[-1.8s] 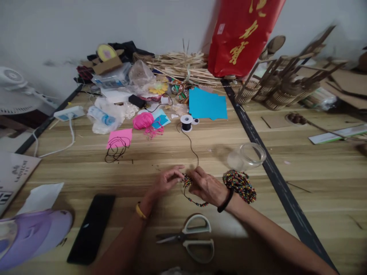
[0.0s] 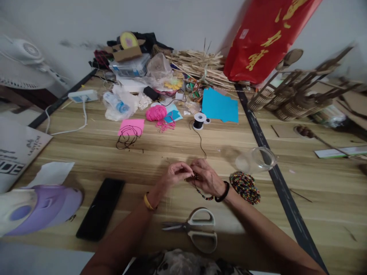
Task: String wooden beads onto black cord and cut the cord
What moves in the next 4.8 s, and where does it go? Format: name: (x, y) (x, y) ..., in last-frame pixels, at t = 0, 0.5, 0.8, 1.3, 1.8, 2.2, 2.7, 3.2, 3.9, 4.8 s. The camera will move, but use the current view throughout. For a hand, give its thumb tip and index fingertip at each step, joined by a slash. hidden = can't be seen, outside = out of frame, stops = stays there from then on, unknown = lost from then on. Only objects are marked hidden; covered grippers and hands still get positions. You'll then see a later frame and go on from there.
left hand: (192, 175)/(191, 174) (190, 176)/(188, 175) (194, 176)/(192, 174) (196, 177)/(199, 175) (194, 168)/(197, 170) (199, 176)/(196, 181) (197, 177)/(195, 181) (193, 172)/(191, 176) (185, 178)/(188, 172) (187, 169)/(188, 170)
right hand: (189, 180)/(188, 175) (186, 177)/(183, 176) (197, 170)/(194, 168) (198, 179)/(199, 178) (202, 179)/(201, 181) (200, 179)/(200, 181) (199, 179)/(198, 180) (200, 177)/(200, 180) (202, 173)/(201, 175) (200, 174)/(201, 175)

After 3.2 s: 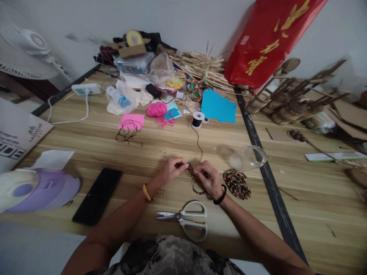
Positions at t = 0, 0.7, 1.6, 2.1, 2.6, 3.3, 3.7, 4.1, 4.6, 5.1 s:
left hand: (188, 166)/(187, 170) (181, 172)/(184, 167) (183, 164)/(184, 164) (184, 164)/(184, 165) (185, 162)/(185, 164) (191, 171)/(189, 169) stops

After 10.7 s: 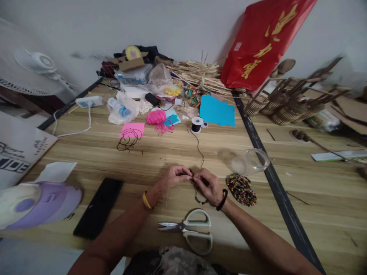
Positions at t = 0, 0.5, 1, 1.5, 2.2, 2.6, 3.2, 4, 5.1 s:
left hand: (192, 179)/(191, 177) (191, 179)/(191, 177) (192, 180)/(191, 178) (193, 181)/(190, 180) (193, 182)/(191, 181) (192, 180)/(190, 178) (193, 179)/(190, 175) (185, 172)/(185, 172) (191, 178)/(188, 175)

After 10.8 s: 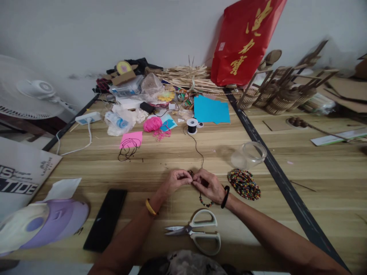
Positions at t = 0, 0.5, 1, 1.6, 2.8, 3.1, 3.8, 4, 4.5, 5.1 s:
right hand: (194, 182)/(193, 182) (195, 183)/(198, 185) (194, 184)/(194, 182) (195, 182)/(194, 182) (197, 175)/(198, 178) (197, 175)/(198, 178) (197, 175)/(198, 178) (197, 176)/(198, 178) (196, 179)/(196, 181) (195, 181)/(195, 183)

